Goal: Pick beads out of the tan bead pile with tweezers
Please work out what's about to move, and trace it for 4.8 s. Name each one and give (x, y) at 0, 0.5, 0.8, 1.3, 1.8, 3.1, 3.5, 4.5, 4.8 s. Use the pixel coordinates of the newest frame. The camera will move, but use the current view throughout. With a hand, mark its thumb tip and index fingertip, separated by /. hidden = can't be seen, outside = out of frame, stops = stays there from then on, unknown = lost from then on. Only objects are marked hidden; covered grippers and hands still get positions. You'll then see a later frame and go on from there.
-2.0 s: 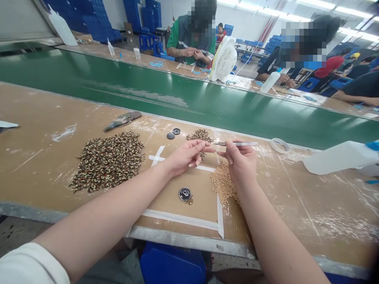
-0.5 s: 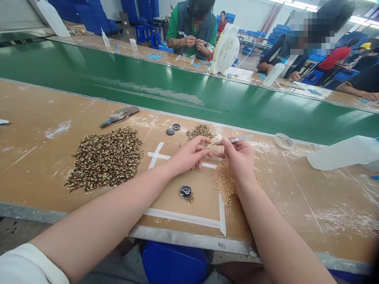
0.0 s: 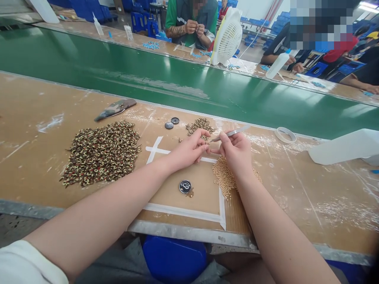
metal tweezers: (229, 133) (229, 133) (229, 134) (228, 134) (231, 133) (236, 138) (240, 133) stops
left hand: (208, 146)/(210, 140) (208, 146)/(210, 140) (208, 146)/(208, 140) (208, 147)/(207, 140) (206, 147)/(207, 139) (212, 141)/(209, 152) (212, 139)/(211, 148) (214, 146)/(212, 153) (213, 145)/(213, 153)
right hand: (219, 132)/(222, 136) (220, 133)/(220, 137) (219, 133)/(220, 138) (219, 133)/(218, 137) (223, 131)/(224, 134) (219, 141)/(219, 142) (230, 133)/(227, 135) (228, 136)/(224, 138) (227, 138)/(225, 138)

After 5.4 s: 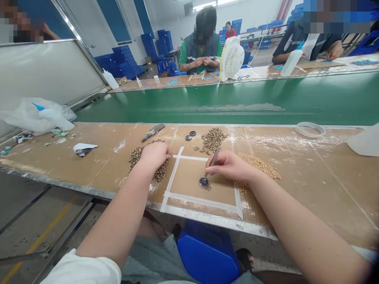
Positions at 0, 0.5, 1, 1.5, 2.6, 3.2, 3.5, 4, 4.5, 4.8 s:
metal tweezers: (213, 162) (208, 166) (211, 162) (243, 132) (238, 135) (237, 135) (237, 135) (238, 135) (248, 128) (235, 140)
left hand: (169, 156)/(167, 157) (190, 153)/(188, 152) (217, 143)/(214, 140) (220, 142)/(216, 141) (220, 143)/(216, 142) (219, 142)/(216, 141) (219, 142)/(216, 141) (219, 142)/(216, 141) (220, 153)/(219, 153) (214, 153)/(213, 153)
right hand: (207, 171)/(208, 173) (204, 176)/(206, 177) (205, 170)/(207, 171) (235, 131)/(234, 135) (230, 133)/(230, 137) (229, 133)/(229, 138) (228, 134)/(228, 137) (228, 133)/(228, 137) (241, 128)/(239, 134) (229, 141)/(237, 149)

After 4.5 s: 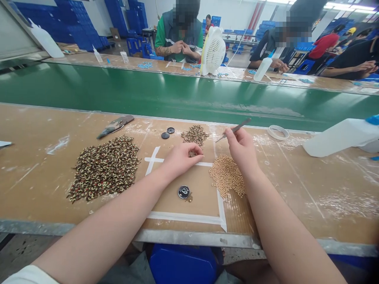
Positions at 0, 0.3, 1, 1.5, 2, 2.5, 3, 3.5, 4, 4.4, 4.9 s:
metal tweezers: (234, 130) (218, 142) (216, 142) (226, 139) (229, 139) (228, 140) (204, 158) (193, 173) (219, 143) (222, 140) (227, 138)
left hand: (203, 157)/(201, 157) (196, 156)/(194, 157) (204, 151)/(201, 155) (207, 148)/(205, 160) (206, 146)/(207, 157) (206, 148)/(207, 160) (152, 156)/(151, 158) (152, 153)/(151, 155) (206, 149)/(204, 144) (202, 151)/(206, 151) (205, 151)/(203, 148)
right hand: (226, 130)/(224, 136) (213, 143)/(220, 153) (211, 144)/(216, 152) (219, 140)/(215, 145) (222, 139)/(216, 145) (219, 141)/(216, 151) (198, 163)/(199, 172) (187, 184)/(190, 189) (217, 142)/(212, 150) (221, 133)/(216, 142) (223, 133)/(219, 141)

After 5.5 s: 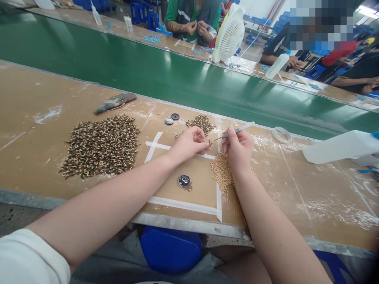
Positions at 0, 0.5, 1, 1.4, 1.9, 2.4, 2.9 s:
left hand: (211, 144)/(204, 139) (209, 146)/(202, 139) (209, 145)/(201, 139) (207, 145)/(198, 139) (204, 143)/(193, 139) (207, 141)/(198, 137) (210, 139)/(198, 136)

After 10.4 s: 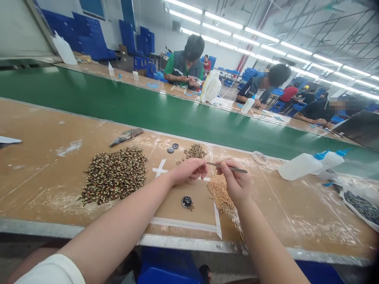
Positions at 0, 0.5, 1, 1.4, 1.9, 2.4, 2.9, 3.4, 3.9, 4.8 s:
metal tweezers: (227, 167) (221, 163) (230, 156) (226, 159) (224, 162) (226, 157) (225, 158) (223, 159) (227, 161) (204, 179)
left hand: (208, 160)/(206, 174) (205, 159)/(198, 167) (206, 158)/(202, 164) (205, 159)/(199, 165) (206, 160)/(200, 167) (206, 157)/(200, 165) (207, 158)/(201, 167) (209, 160)/(200, 168) (208, 158)/(205, 168) (147, 173)/(145, 174)
right hand: (224, 165)/(217, 166) (218, 161)/(212, 164) (228, 153)/(220, 154) (224, 156)/(217, 158) (221, 159)/(214, 162) (226, 154)/(219, 157) (227, 155)/(219, 158) (226, 156)/(218, 159) (227, 157)/(220, 161) (202, 177)/(198, 186)

